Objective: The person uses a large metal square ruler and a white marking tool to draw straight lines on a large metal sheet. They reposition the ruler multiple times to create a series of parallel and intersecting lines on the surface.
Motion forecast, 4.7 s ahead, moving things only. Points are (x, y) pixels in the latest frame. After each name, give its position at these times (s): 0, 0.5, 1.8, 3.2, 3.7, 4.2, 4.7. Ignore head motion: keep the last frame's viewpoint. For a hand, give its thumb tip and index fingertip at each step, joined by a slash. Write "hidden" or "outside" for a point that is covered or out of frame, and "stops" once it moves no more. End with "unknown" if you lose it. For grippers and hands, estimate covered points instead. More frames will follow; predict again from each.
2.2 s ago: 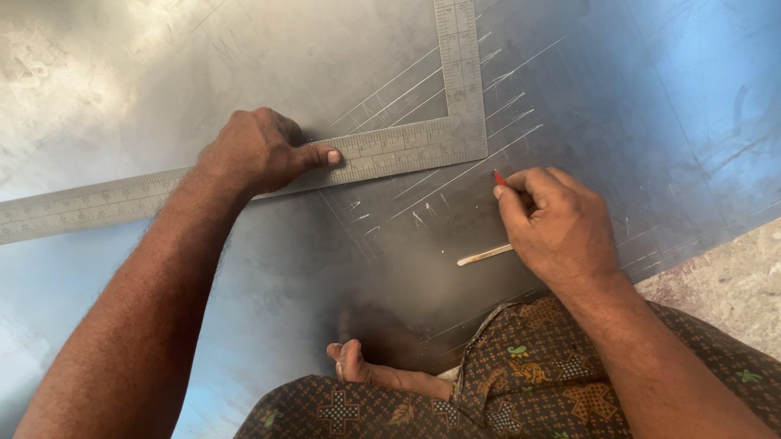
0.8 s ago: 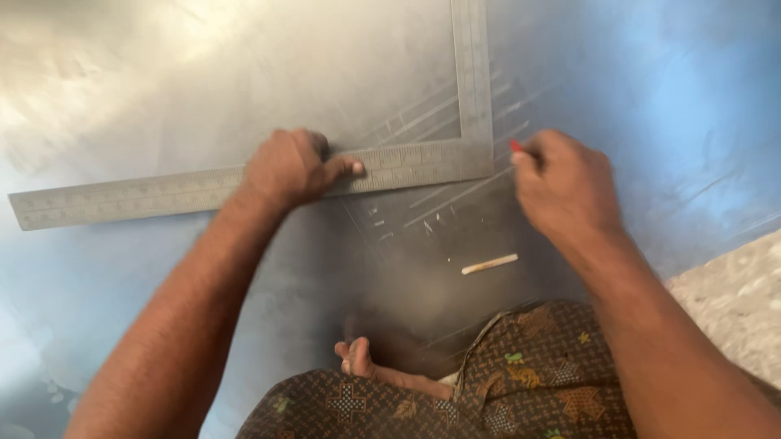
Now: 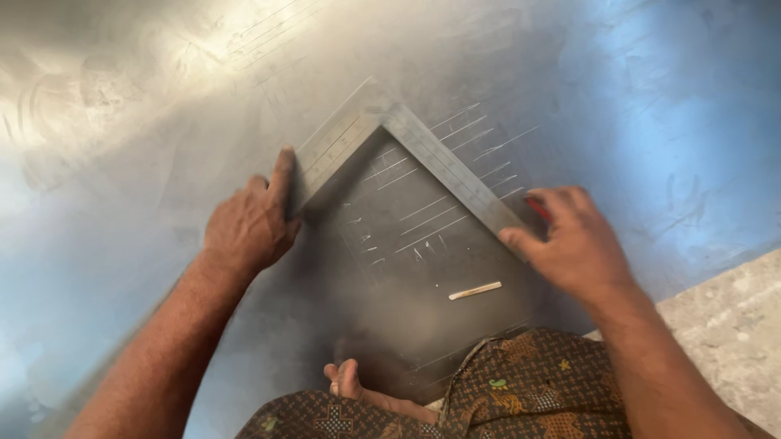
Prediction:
large metal square ruler: (375, 102) (338, 94) (336, 76) (336, 72) (341, 70) stops
small red scriber: (538, 209) hidden (518, 186) (517, 188) (514, 187) (509, 189) (504, 189)
left hand: (296, 217)/(282, 148) (298, 212)/(265, 159) (293, 191)/(263, 141) (291, 184)/(263, 135) (289, 185)/(261, 135) stops
right hand: (509, 236)/(535, 198) (503, 209)/(524, 179) (498, 197)/(520, 168) (496, 200)/(518, 171) stops

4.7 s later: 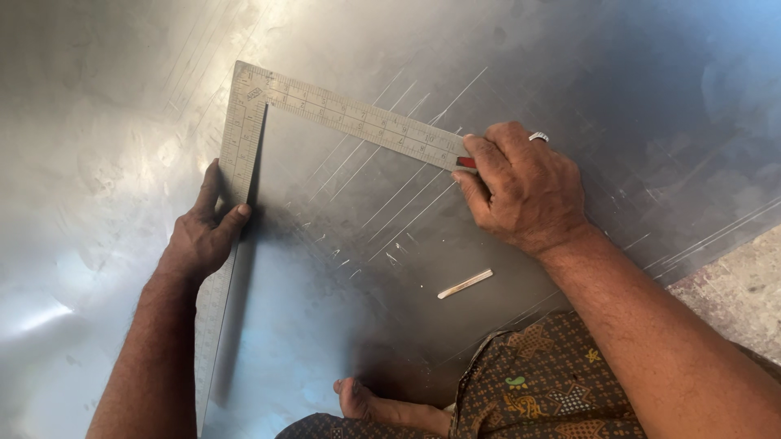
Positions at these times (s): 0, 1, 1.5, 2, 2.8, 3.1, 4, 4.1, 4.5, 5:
small red scriber: (467, 162) (466, 164) (467, 163) (468, 165) (468, 161) (468, 161) (469, 160) (472, 159) (431, 108) (383, 102)
right hand: (458, 175)/(476, 141) (457, 175)/(474, 143) (456, 175)/(474, 143) (457, 177)/(475, 143) (455, 174)/(475, 141) (457, 173)/(476, 142) (459, 173)/(473, 139) (460, 173)/(474, 137) (443, 118)/(436, 103) (391, 106)/(408, 106)

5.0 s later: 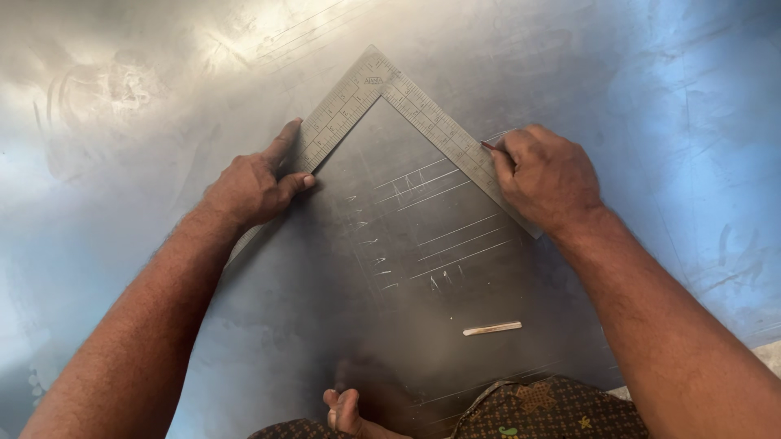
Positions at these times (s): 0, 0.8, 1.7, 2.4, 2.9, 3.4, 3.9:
large metal square ruler: (377, 72) (386, 77) (385, 70) (389, 69) (389, 65) (393, 60) (270, 111)
small red scriber: (489, 148) (549, 202) (588, 208) (601, 196) (522, 165) (553, 166) hidden
left hand: (313, 182)/(292, 122) (319, 184)/(299, 125) (322, 180)/(303, 119) (322, 178)/(303, 119) (321, 176)/(302, 117) (333, 169)/(314, 105) (255, 251)/(204, 217)
right hand: (497, 154)/(508, 160) (557, 210)/(577, 218) (597, 218)/(601, 217) (608, 206)/(612, 204) (533, 173)/(542, 179) (570, 178)/(584, 189) (551, 334)/(546, 316)

